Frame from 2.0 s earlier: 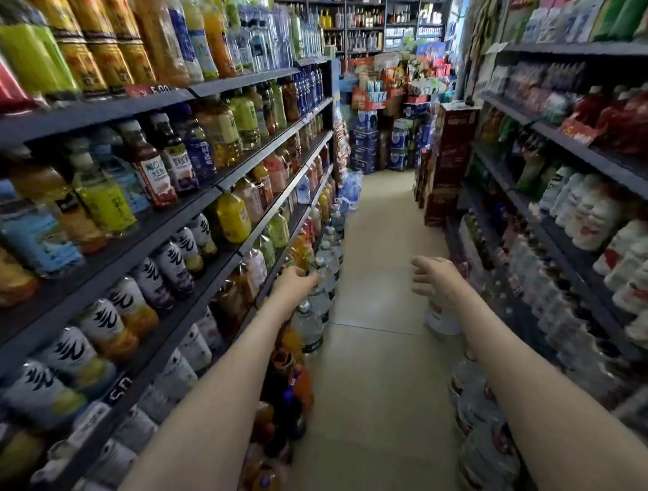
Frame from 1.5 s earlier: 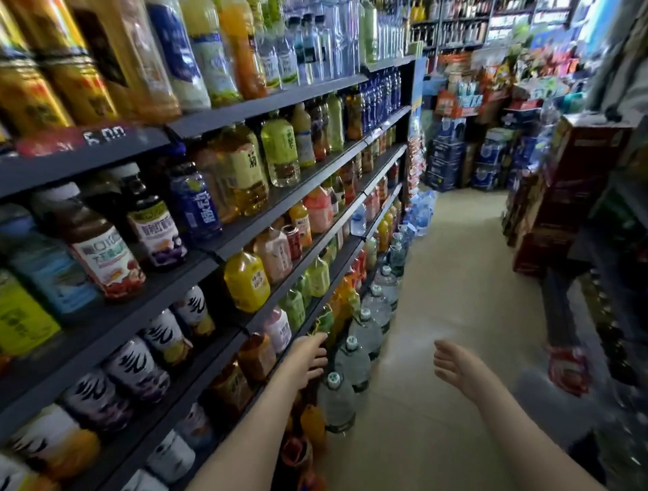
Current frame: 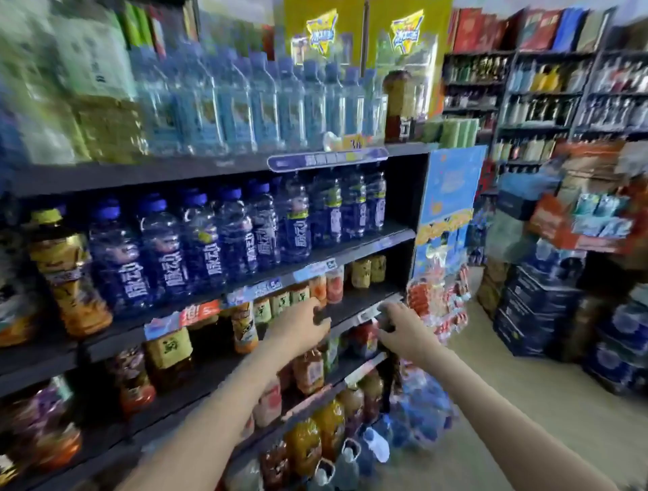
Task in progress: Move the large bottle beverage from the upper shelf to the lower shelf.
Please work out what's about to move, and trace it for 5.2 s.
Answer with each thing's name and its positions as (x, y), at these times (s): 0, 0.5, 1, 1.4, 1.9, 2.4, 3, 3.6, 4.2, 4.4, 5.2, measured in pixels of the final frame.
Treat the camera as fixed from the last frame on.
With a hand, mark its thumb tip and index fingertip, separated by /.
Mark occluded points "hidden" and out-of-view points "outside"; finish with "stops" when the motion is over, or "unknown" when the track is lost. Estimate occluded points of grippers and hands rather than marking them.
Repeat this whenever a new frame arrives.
large dark tea bottle with yellow label: (398, 106) (398, 106) (398, 106) (400, 105) (432, 105) (424, 178) (417, 287) (389, 369) (241, 369) (239, 353) (289, 318)
left hand: (330, 318)/(321, 313) (361, 149)/(350, 126) (370, 145)/(368, 123) (385, 138)/(370, 121) (443, 103)/(415, 79) (435, 169)/(403, 159) (417, 259)/(387, 267) (388, 335)/(364, 350) (259, 356)/(223, 356) (257, 354)/(224, 344) (247, 330)/(223, 325)
right hand: (375, 327)/(378, 309) (391, 165)/(395, 149) (402, 132)/(416, 124) (389, 119)/(405, 110) (421, 119)/(431, 106) (439, 180)/(404, 183) (422, 273)/(404, 288) (387, 356)/(368, 373) (235, 409)/(250, 369) (226, 393)/(249, 355) (275, 334)/(297, 312)

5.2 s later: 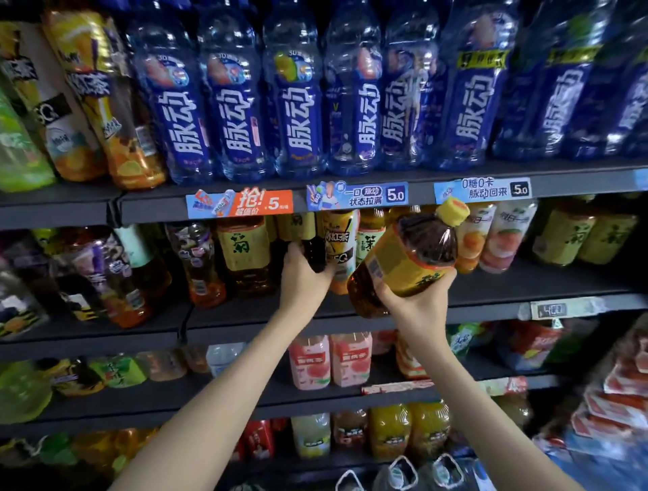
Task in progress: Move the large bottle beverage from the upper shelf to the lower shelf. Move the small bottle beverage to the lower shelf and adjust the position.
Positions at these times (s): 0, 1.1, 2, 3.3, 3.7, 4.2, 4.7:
large dark tea bottle with yellow label: (405, 261) (332, 242) (333, 261) stops
small iced tea bottle with white cap: (340, 246) (269, 272) (172, 263) (5, 91) outside outside outside
green tea bottle with white cap: (17, 147) (17, 147) (17, 147) (33, 109) outside outside outside
left hand: (338, 260)/(308, 242) (300, 287)/(257, 265) (182, 277)/(158, 246) (7, 136)/outside outside outside outside
right hand: (374, 278)/(423, 257) (309, 265)/(353, 242) (135, 270)/(167, 239) outside/(6, 75) outside outside/(17, 103) outside

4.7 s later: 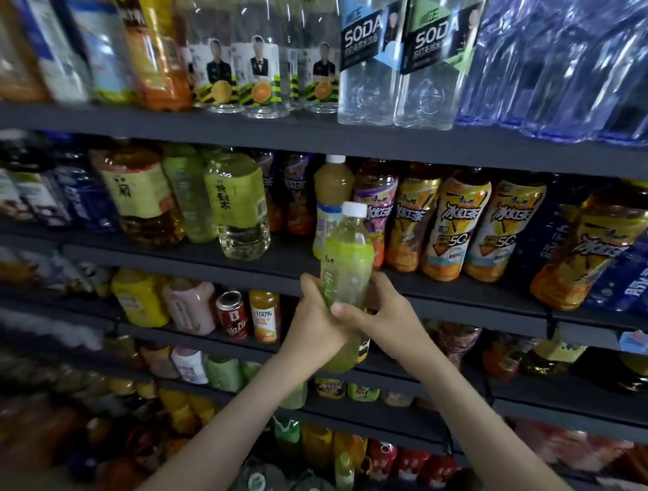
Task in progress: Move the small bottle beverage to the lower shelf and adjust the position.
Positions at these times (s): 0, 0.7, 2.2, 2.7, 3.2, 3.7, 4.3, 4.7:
green tea bottle with white cap: (346, 283) (224, 275) (201, 204) (224, 190) (223, 201) stops
large pale drink bottle with lime label: (238, 202) (238, 202) (241, 225) (242, 233) (252, 291) (412, 444) (536, 458) (570, 438)
left hand: (367, 308)/(329, 284) (216, 301)/(201, 264) (200, 224)/(188, 196) (228, 220)/(203, 185) (248, 333)/(239, 273) (414, 476)/(429, 440) outside/(526, 433) (590, 478)/(576, 418)
right hand: (331, 302)/(350, 274) (208, 277)/(220, 264) (214, 226)/(266, 210) (218, 231)/(269, 212) (230, 290)/(284, 278) (418, 433)/(413, 432) (517, 436)/(566, 457) (585, 424)/(577, 419)

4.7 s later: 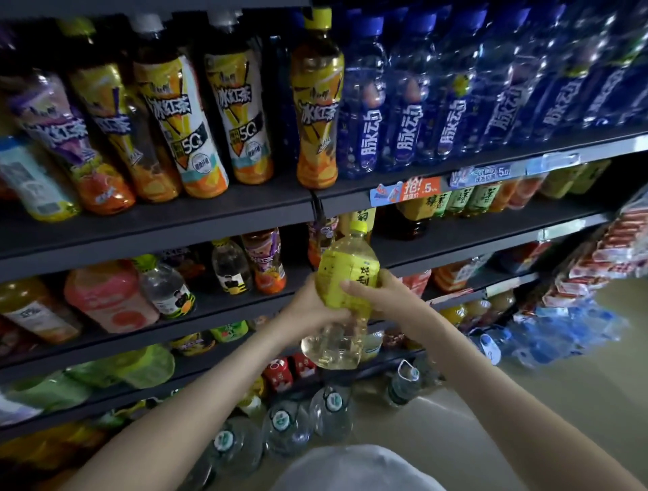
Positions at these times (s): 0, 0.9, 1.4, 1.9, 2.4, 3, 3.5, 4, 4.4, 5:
large pale drink bottle with lime label: (344, 296) (390, 256) (334, 246) (321, 232) (317, 234) (317, 234) hidden hidden hidden hidden
iced tea bottle with purple cap: (322, 241) (322, 226) (295, 278) (289, 271) (306, 284) (60, 360) outside outside outside outside
left hand: (357, 320)/(348, 278) (335, 232)/(311, 221) (319, 288)/(291, 279) (308, 282)/(282, 270) (323, 294)/(309, 281) (89, 384)/(66, 349) outside outside outside outside
right hand: (336, 282)/(355, 277) (382, 265)/(396, 244) (326, 255)/(343, 224) (326, 243)/(343, 213) (321, 261)/(301, 269) (67, 385)/(43, 346) outside outside outside outside

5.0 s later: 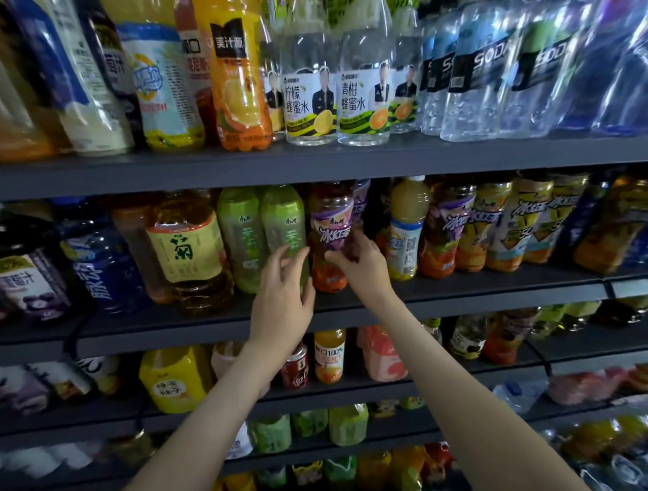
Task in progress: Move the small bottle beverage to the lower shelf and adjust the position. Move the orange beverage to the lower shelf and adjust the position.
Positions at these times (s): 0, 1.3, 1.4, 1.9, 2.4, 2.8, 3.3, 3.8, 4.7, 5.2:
iced tea bottle with purple cap: (331, 235) (320, 227) (321, 228) (322, 227) (324, 228) (334, 251) (334, 251) (334, 251) (334, 251) hidden
iced tea bottle with purple cap: (447, 228) (434, 240) (412, 238) (376, 226) (364, 241) (364, 241) (364, 241) (364, 241) hidden hidden
orange juice bottle with yellow cap: (234, 71) (234, 71) (234, 71) (234, 71) (234, 71) (234, 71) (226, 23) (239, 12) (114, 417) outside
left hand: (309, 284)/(304, 250) (348, 280)/(340, 238) (347, 276)/(335, 235) (332, 282)/(322, 230) (334, 289)/(330, 242) (296, 215)/(296, 190) (259, 95)/(186, 39) (273, 117)/(218, 64) outside/(31, 485) outside
right hand: (327, 251)/(347, 233) (404, 265)/(424, 251) (387, 260)/(408, 247) (353, 248)/(381, 229) (391, 244)/(421, 229) (388, 205)/(396, 199) (288, 107)/(293, 85) (232, 84)/(283, 39) (77, 439)/(109, 416) outside

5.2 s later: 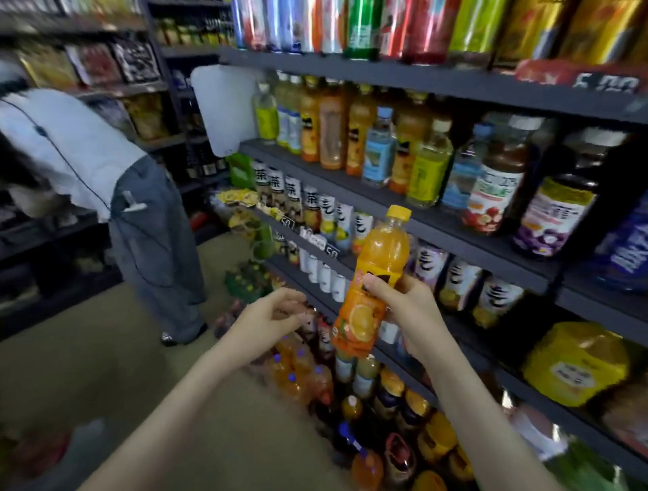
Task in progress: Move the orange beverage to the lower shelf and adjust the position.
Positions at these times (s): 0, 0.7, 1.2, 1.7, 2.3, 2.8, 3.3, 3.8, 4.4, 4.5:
orange juice bottle with yellow cap: (373, 281) (296, 148) (306, 126) (305, 149) (366, 171) (393, 154) (377, 144) (372, 137) stops
mineral water bottle with blue cap: (379, 149) (379, 149) (379, 149) (379, 149) (379, 149) (384, 139) (322, 142) (311, 143) (371, 187) (393, 206)
left hand: (308, 314)/(310, 300) (252, 170)/(255, 164) (286, 138)/(290, 126) (296, 152)/(302, 146) (357, 153)/(358, 127) (385, 149)/(378, 125) (322, 135)/(325, 114) (312, 137)/(316, 114) (353, 179)/(384, 157) (367, 205)/(404, 181)
right hand: (362, 277)/(364, 273) (288, 152)/(299, 147) (301, 134)/(312, 124) (302, 151)/(316, 150) (363, 174)/(378, 170) (382, 164)/(402, 158) (365, 151)/(398, 143) (364, 153)/(392, 144) (352, 179)/(380, 181) (372, 198)/(407, 199)

